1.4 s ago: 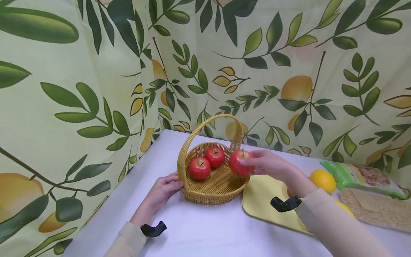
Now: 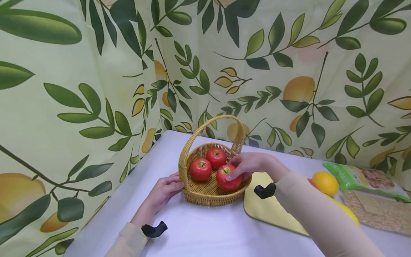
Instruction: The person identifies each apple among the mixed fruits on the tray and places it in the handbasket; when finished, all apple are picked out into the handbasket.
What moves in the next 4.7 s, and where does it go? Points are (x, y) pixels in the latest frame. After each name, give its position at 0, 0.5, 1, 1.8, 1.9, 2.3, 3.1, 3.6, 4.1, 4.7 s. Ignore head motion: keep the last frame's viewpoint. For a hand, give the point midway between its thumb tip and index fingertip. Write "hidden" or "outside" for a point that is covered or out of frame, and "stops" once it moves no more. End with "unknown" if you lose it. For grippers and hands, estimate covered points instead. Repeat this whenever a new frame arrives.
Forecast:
red apple: (229, 178) (223, 184) (222, 185) (216, 186) stops
right hand: (229, 176) (222, 182) (221, 183) (218, 185) (217, 185) (217, 183) (226, 171) (243, 170) (269, 171) (305, 172)

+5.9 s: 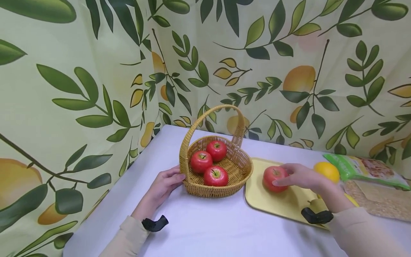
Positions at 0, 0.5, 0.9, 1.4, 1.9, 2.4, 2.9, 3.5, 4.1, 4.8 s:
red apple: (276, 179) (267, 175) (266, 173) (268, 172) (270, 170) (270, 166) (268, 161) (263, 158) (253, 158) (242, 159)
right hand: (280, 178) (269, 174) (270, 172) (271, 169) (276, 167) (274, 163) (273, 159) (267, 153) (256, 154) (245, 156)

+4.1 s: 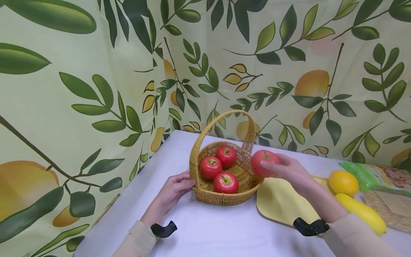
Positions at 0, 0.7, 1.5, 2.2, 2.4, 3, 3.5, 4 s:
red apple: (265, 164) (254, 165) (246, 169) (244, 169) (244, 169) (242, 174) stops
right hand: (267, 160) (256, 161) (247, 165) (243, 165) (243, 166) (240, 174) (238, 176) (246, 170)

